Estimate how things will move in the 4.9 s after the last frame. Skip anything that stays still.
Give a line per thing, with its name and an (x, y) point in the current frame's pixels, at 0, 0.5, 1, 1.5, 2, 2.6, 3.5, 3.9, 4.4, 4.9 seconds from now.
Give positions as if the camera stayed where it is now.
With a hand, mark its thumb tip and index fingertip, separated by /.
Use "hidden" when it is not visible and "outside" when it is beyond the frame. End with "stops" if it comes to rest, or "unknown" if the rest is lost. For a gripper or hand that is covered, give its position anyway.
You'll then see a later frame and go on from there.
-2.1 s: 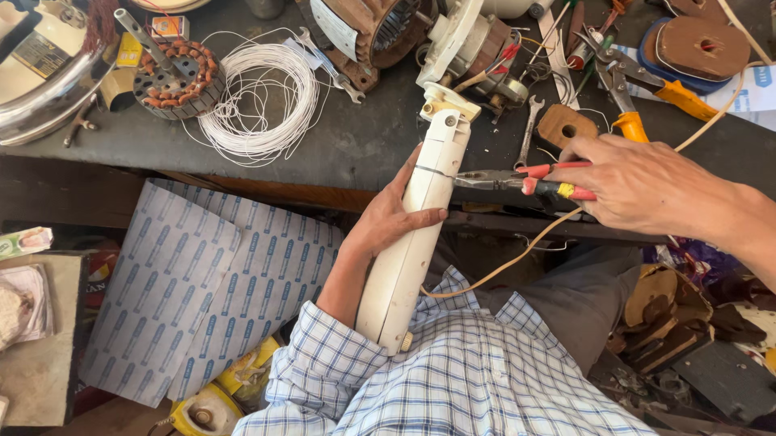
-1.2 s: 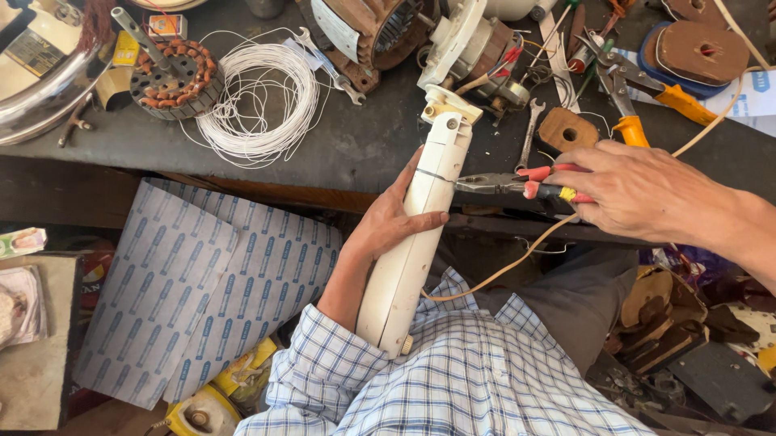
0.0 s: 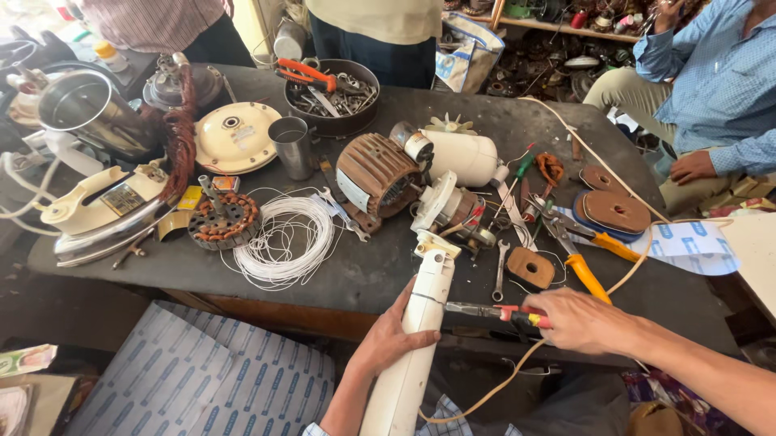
white fan stand with motor: (416, 337) (414, 340) (416, 339) (413, 338) (414, 340) (414, 339) (413, 340) (422, 343) (431, 345) (426, 352)
red-handled pliers: (504, 314) (503, 324) (515, 320) (508, 303) (503, 297) (503, 304) (508, 317) (576, 350) (557, 409) (531, 306)
left hand: (437, 338)/(414, 273) (440, 338)/(419, 270) (440, 338)/(418, 272) (439, 335)/(416, 271) (440, 338)/(415, 272) (441, 337)/(417, 272) (442, 335)/(414, 270) (418, 404)/(394, 340) (428, 428)/(411, 370) outside/(394, 384)
right hand: (543, 326)/(533, 316) (548, 349)/(542, 367) (547, 355)/(544, 353) (552, 309)/(526, 272) (547, 286)/(519, 268) (543, 325)/(523, 288) (544, 335)/(508, 295) (599, 386)/(592, 343) (569, 420)/(558, 382) (539, 304)/(553, 274)

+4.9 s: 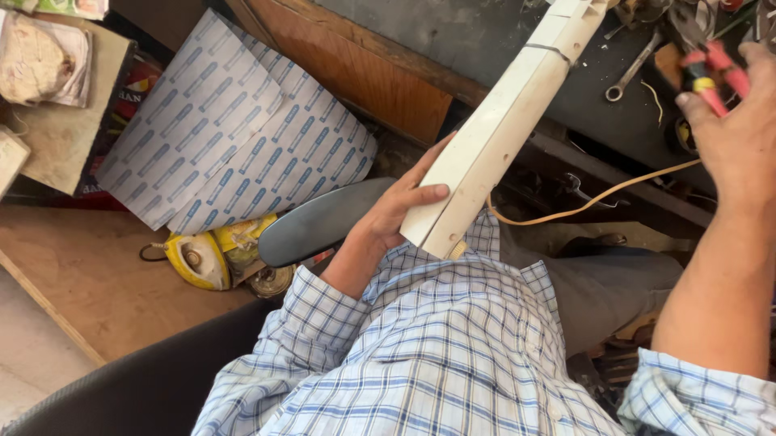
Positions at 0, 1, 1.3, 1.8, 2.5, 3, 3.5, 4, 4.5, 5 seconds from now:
white fan stand with motor: (512, 103) (508, 102) (512, 101) (510, 97) (513, 100) (521, 95) (521, 87) (543, 72) (731, 9) outside
red-handled pliers: (707, 61) (732, 59) stops
left hand: (448, 193)/(453, 140) (465, 160)/(471, 130) (463, 165)/(464, 127) (457, 168)/(456, 130) (457, 185)/(477, 148) (454, 164)/(485, 152) (445, 150)/(488, 154) (448, 135)/(489, 90) (622, 95)/outside outside
right hand: (683, 100)/(744, 52) (454, 259)/(478, 173) (439, 258)/(517, 150) (435, 257)/(508, 149) (428, 259)/(492, 156) (427, 247)/(495, 184) (431, 243)/(464, 186) (451, 230)/(518, 189) (622, 129)/outside outside

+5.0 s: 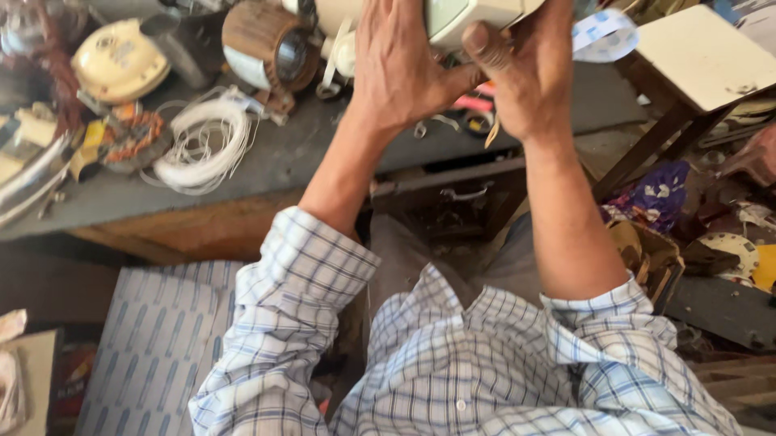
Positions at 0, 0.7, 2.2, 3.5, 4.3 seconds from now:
white fan stand with motor: (455, 17) outside (373, 129) (373, 216) (368, 221)
left hand: (487, 42)/outside (513, 0)/outside (412, 216)/(374, 171) (392, 290)/(381, 268) (391, 281)/(358, 251)
right hand: (478, 47)/outside (502, 19)/outside (404, 278)/(393, 217) (418, 291)/(390, 257) (420, 131)/(416, 108)

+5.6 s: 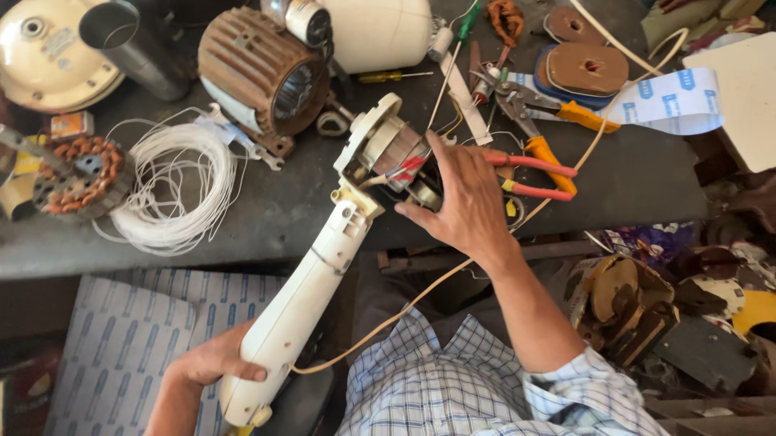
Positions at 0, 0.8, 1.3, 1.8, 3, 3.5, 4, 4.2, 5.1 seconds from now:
black electrical tape roll: (512, 211) (512, 211) (472, 260) (490, 279) (482, 271) (469, 269) (475, 267) (475, 267) (455, 287)
left hand: (262, 378)/(289, 325) (287, 332)/(251, 270) (451, 299)/(417, 225) (489, 292)/(451, 228) (480, 292)/(449, 222) (476, 285)/(450, 219) (475, 277)/(453, 221) (474, 275)/(455, 223) (458, 297)/(439, 227)
right hand: (399, 205)/(434, 133) (501, 243)/(515, 227) (506, 266)/(490, 257) (503, 280)/(497, 250) (481, 254)/(464, 236) (489, 269)/(495, 248) (494, 262)/(501, 249) (492, 256)/(500, 250) (478, 270)/(481, 264)

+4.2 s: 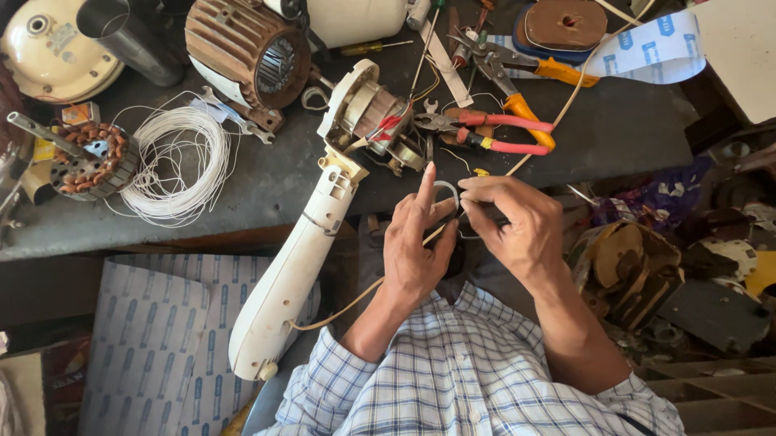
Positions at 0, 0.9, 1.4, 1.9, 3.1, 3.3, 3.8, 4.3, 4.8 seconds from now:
black electrical tape roll: (443, 201) (428, 228) (434, 246) (423, 254) (447, 328) hidden hidden hidden (266, 139)
left hand: (453, 221)/(425, 167) (439, 243)/(416, 177) (436, 255)/(420, 186) (427, 272)/(428, 199) (451, 352)/(462, 272) (459, 358)/(478, 294) (299, 243)/(279, 177) (284, 144)/(263, 85) (365, 115)/(336, 26)
right hand: (465, 198)/(472, 190) (458, 218)/(460, 211) (466, 228)/(467, 223) (476, 249)/(430, 245) (460, 338)/(468, 321) (479, 345)/(490, 334) (643, 243)/(635, 233) (446, 46)/(431, 32) (442, 42)/(440, 33)

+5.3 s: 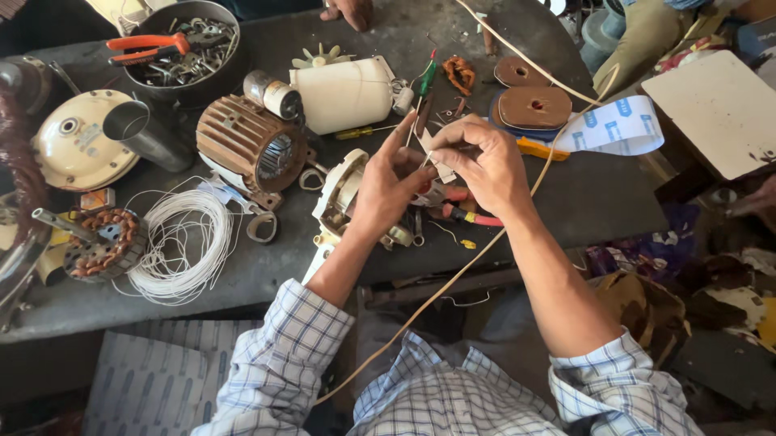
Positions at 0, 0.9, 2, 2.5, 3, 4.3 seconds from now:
left hand: (430, 175)/(409, 112) (426, 174)/(411, 127) (435, 175)/(426, 126) stops
right hand: (433, 157)/(434, 147) (452, 179)/(454, 167) (461, 175)/(465, 168) (475, 172)/(471, 167) (506, 157)/(479, 169) (460, 162)/(468, 164)

